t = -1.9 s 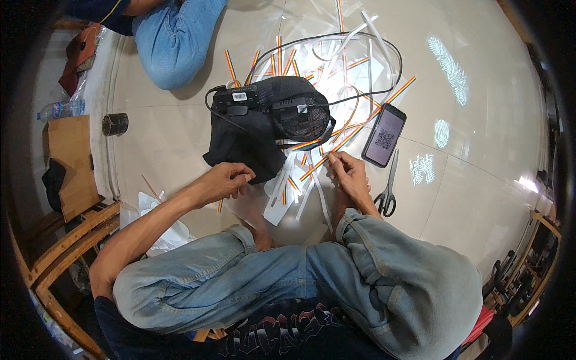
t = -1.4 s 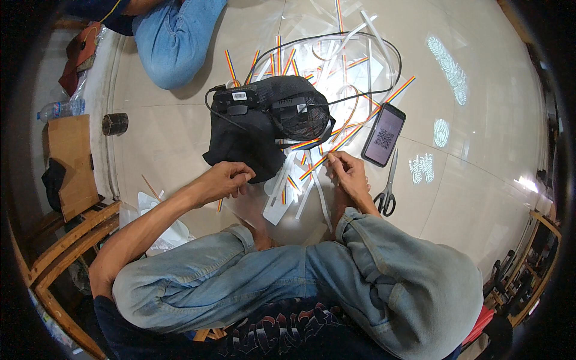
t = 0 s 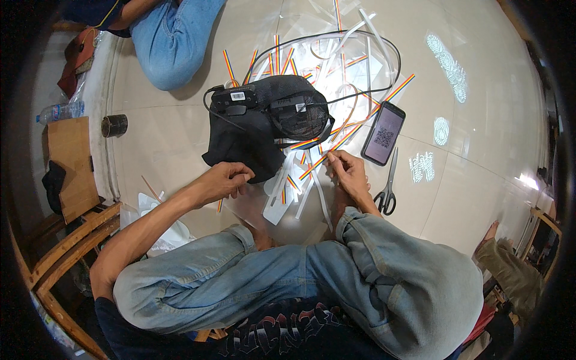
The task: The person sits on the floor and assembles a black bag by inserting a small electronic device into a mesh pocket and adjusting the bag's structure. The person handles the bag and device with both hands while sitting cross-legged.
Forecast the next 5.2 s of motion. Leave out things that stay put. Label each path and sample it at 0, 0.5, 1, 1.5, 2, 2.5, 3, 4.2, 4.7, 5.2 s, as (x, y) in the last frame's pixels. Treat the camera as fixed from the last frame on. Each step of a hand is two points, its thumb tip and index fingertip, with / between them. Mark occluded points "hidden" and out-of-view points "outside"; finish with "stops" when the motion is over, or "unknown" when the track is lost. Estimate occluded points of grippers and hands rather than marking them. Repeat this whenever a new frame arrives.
left hand: (250, 176)/(252, 179) (251, 176)/(253, 179) (251, 176)/(253, 179) (250, 177)/(253, 180) (254, 176)/(258, 177) (253, 164)/(257, 164) (262, 113)/(260, 104) (301, 113)/(293, 92) (298, 110)/(295, 103) (223, 134)/(209, 132)
right hand: (330, 156)/(326, 156) (331, 156)/(326, 156) (330, 156)/(326, 157) (321, 156)/(319, 152) (268, 119)/(263, 110) (271, 115)/(268, 108) (276, 110)/(282, 97) (351, 94)/(361, 83) (354, 106)/(362, 87) (339, 174)/(340, 163)

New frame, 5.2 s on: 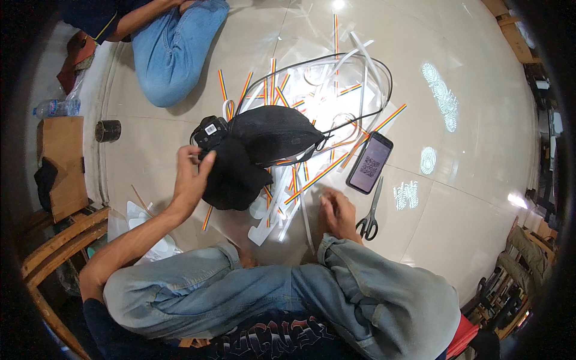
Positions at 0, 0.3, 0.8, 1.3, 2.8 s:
black cap with attached electronic device: (229, 169) (228, 169) (209, 158) (238, 243) (245, 246)
left hand: (214, 156)/(201, 152) (208, 172)/(210, 179) (185, 157)/(194, 154) (208, 225)/(223, 205) (253, 211)/(255, 195)
right hand: (324, 200)/(326, 189) (319, 204)/(319, 200) (321, 202)/(321, 198) (318, 203)/(317, 198) (322, 157)/(301, 161)

